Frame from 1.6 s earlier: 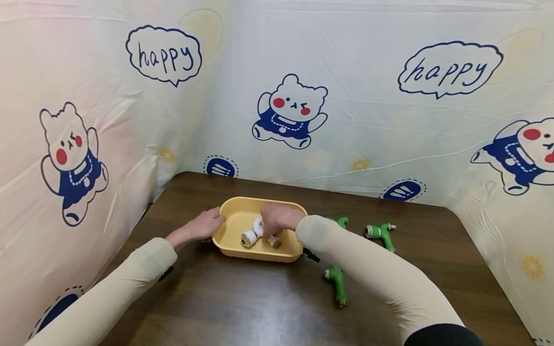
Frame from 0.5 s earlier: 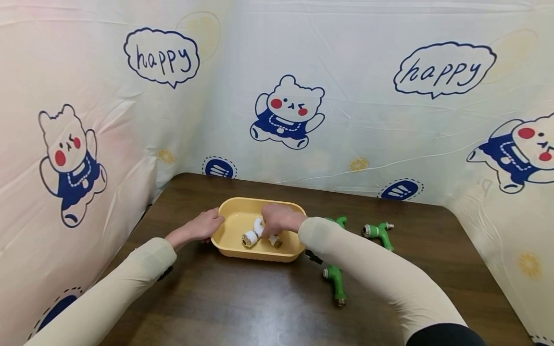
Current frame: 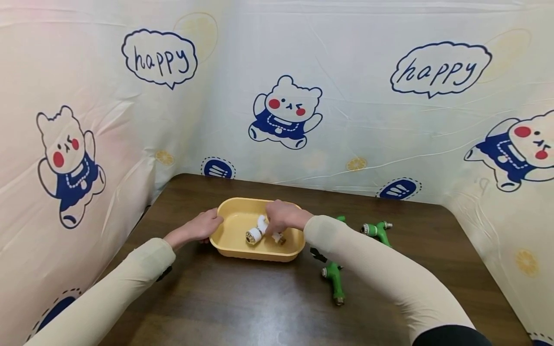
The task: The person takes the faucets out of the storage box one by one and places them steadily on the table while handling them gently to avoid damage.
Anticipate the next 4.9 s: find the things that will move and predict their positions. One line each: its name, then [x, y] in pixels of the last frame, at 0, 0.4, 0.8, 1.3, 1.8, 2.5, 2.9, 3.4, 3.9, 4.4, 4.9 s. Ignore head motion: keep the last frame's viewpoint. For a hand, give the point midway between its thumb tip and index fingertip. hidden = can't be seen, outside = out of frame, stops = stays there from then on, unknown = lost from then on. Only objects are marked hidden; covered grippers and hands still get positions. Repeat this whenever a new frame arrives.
white faucet: [265, 229] [267, 227] [267, 227] [269, 228] [269, 227] [271, 225] [272, 225] [275, 225] [278, 222] [283, 224] [288, 226]
right hand: [265, 228] [267, 227] [269, 227] [270, 228] [270, 228] [272, 228] [274, 228] [276, 230] [280, 228] [285, 229] [291, 232]

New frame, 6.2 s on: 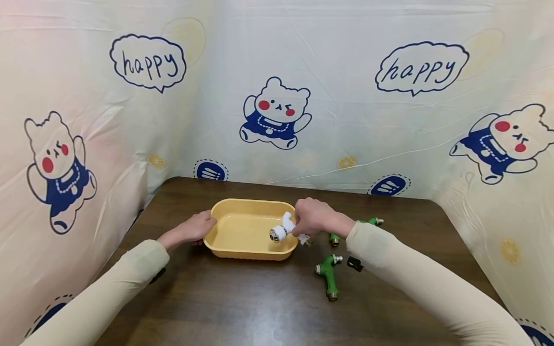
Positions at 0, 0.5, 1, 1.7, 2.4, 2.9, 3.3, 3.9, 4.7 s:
white faucet: [289, 227] [292, 230] [297, 231] [304, 233] [312, 236] [319, 241] [321, 243] [324, 249] [331, 255]
right hand: [292, 232] [295, 235] [299, 238] [306, 240] [316, 243] [321, 248] [323, 251] [327, 256] [334, 261]

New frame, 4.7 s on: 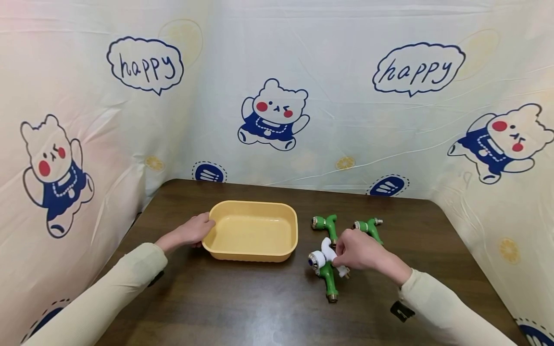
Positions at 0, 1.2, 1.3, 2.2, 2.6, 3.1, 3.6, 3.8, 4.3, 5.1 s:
white faucet: [330, 256] [335, 259] [335, 259] [345, 262] [352, 265] [357, 266] [364, 269] [366, 272] [372, 274] [381, 276]
right hand: [333, 263] [335, 268] [336, 269] [347, 273] [354, 275] [358, 277] [365, 282] [366, 283] [371, 285] [380, 286]

